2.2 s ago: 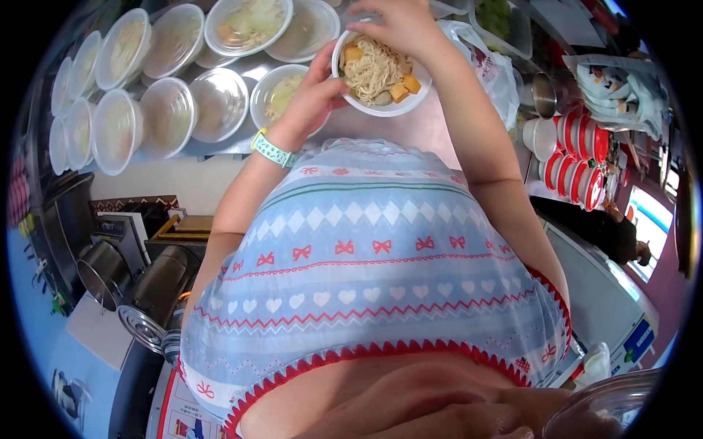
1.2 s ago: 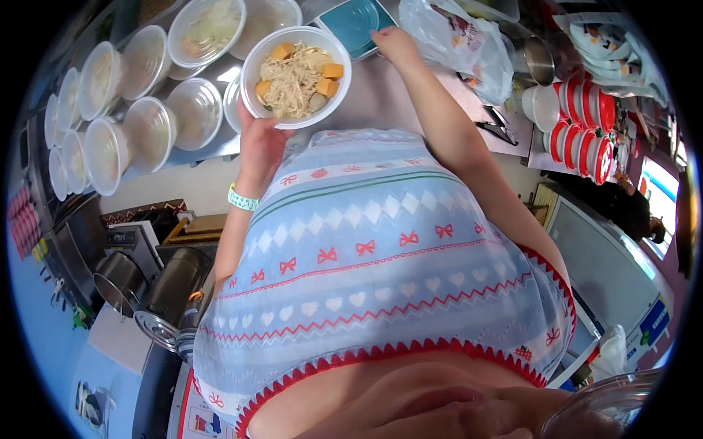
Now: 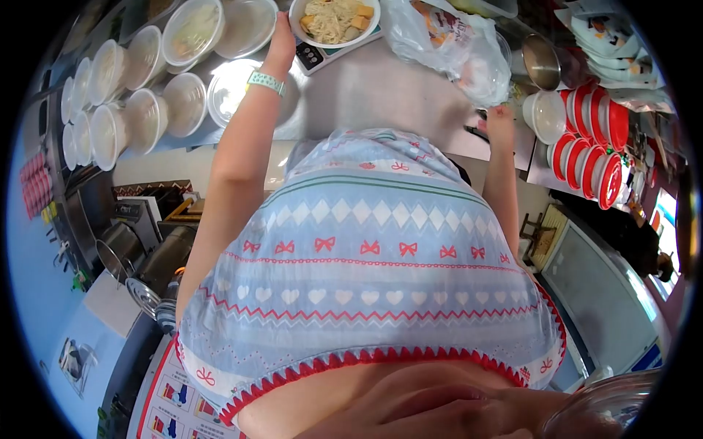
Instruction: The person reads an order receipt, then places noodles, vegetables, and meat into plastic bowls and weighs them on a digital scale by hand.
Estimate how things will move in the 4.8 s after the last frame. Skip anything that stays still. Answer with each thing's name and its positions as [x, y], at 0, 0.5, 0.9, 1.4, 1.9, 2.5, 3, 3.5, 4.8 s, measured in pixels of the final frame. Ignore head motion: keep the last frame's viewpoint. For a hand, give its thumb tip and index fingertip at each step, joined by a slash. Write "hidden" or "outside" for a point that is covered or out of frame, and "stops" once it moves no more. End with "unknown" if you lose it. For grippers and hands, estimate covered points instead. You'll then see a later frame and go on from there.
white plastic bowl of noodles and tofu: [335, 16] [338, 19] [335, 44] stops
digital kitchen scale: [333, 42] [334, 45] [340, 73] stops
left hand: [282, 14]/[301, 13] [277, 10]/[292, 13] [291, 64]/[301, 69] [280, 107]/[294, 100] [303, 126]/[310, 121] [347, 135]/[351, 123] [303, 81]/[318, 73] [264, 64]/[265, 58] outside
right hand: [489, 107]/[489, 105] [371, 55]/[368, 49] [376, 67]/[368, 57] [402, 77]/[397, 71] [395, 112]/[391, 105] [381, 118]/[381, 110] [381, 103]/[378, 97] [371, 110]/[370, 103] [455, 82]/[445, 69]

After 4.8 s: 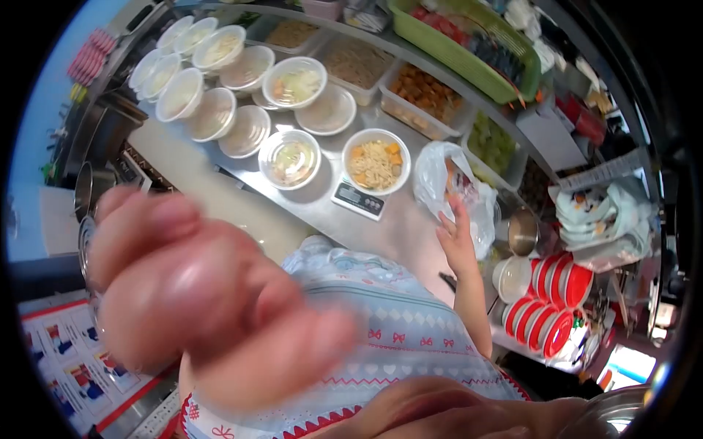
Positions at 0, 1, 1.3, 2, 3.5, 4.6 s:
long paper order receipt: [600, 176] [600, 176] [600, 176] [600, 176] [595, 203] [603, 238]
left hand: [248, 292]/[249, 307] [328, 197]/[375, 209] [445, 273]/[479, 292] [428, 198]/[450, 197] [405, 193]/[427, 188] [329, 219]/[353, 207]
right hand: [447, 224]/[444, 213] [339, 204]/[362, 169] [455, 275]/[468, 241] [526, 260]/[547, 250] [554, 204]/[566, 193] [508, 176]/[502, 158]

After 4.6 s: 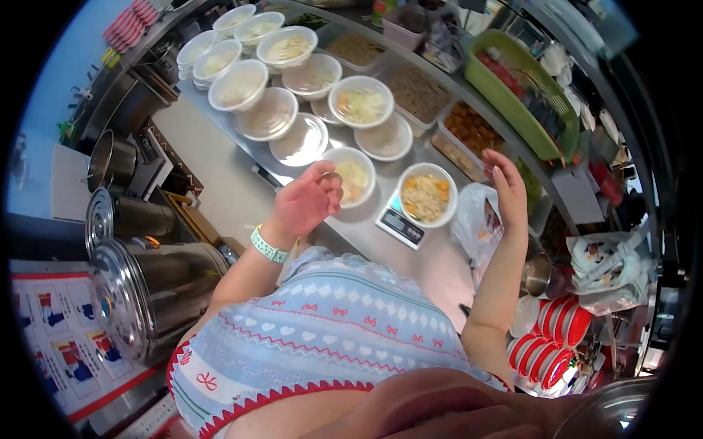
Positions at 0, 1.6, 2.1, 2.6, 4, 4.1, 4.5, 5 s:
long paper order receipt: [599, 233] hidden hidden hidden [549, 143] [544, 139] [544, 148] [570, 154]
left hand: [307, 175]/[330, 166] [201, 97]/[219, 88] unknown
right hand: [494, 166]/[489, 150] outside unknown

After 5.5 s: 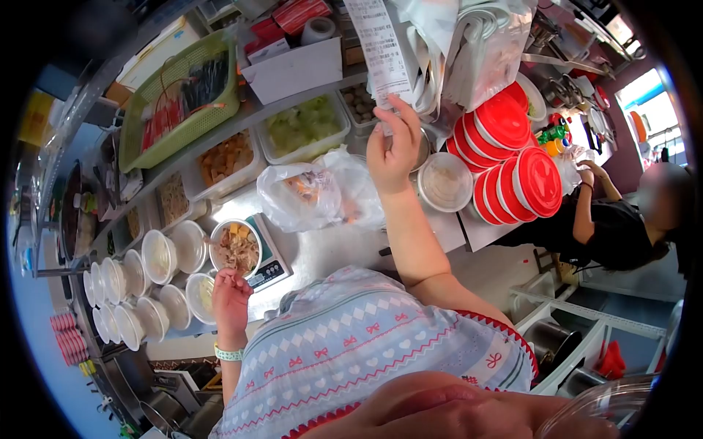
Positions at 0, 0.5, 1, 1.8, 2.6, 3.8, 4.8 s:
long paper order receipt: [379, 47] [383, 56] [385, 59] [386, 61] [436, 90] [418, 51] hidden
left hand: [226, 278]/[232, 273] [228, 275]/[234, 270] [230, 275]/[236, 269] [230, 277]/[236, 271] [294, 286]/[297, 279] outside/[409, 3] [254, 168]/[249, 155]
right hand: [382, 127]/[379, 114] [379, 127]/[371, 115] [382, 128]/[374, 119] [380, 132]/[372, 121] [436, 149]/[427, 134] [474, 189]/[468, 185] [447, 194]/[439, 189]

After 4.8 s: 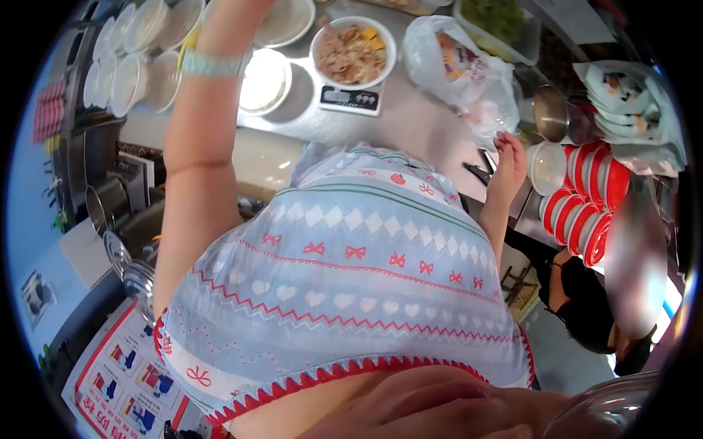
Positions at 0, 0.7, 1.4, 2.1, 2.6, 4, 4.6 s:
left hand: outside [327, 75]/[322, 57] [329, 40]/[329, 38] [329, 41]/[324, 39] [281, 53]/[282, 46] [330, 30]/[333, 20] [334, 31]/[335, 16]
right hand: [507, 144]/[503, 133] [339, 33]/[351, 31] [381, 60]/[384, 54] [368, 43]/[372, 38] [353, 33]/[347, 27] [353, 26]/[353, 22] [386, 35]/[383, 29]

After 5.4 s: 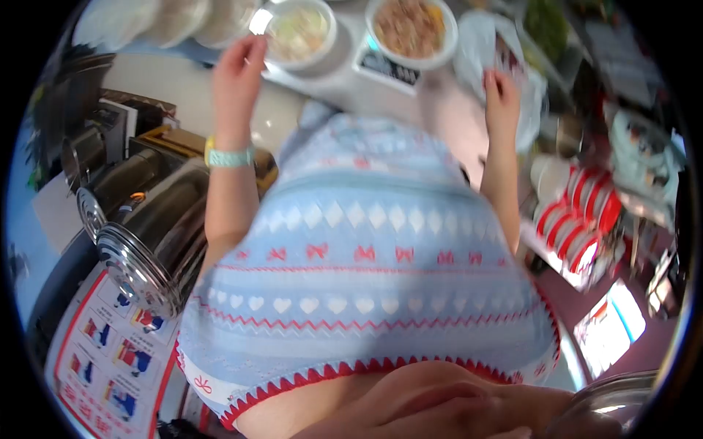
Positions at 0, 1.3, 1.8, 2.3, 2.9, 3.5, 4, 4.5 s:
small portion of sliced meat: hidden hidden hidden hidden hidden hidden [387, 4] [422, 29]
right hand: [487, 77]/[485, 74] [397, 65]/[398, 56] [394, 56]/[395, 48] [393, 60]/[394, 52] [394, 61]/[397, 51] outside [396, 8]/[386, 2] [462, 38]/[463, 34]

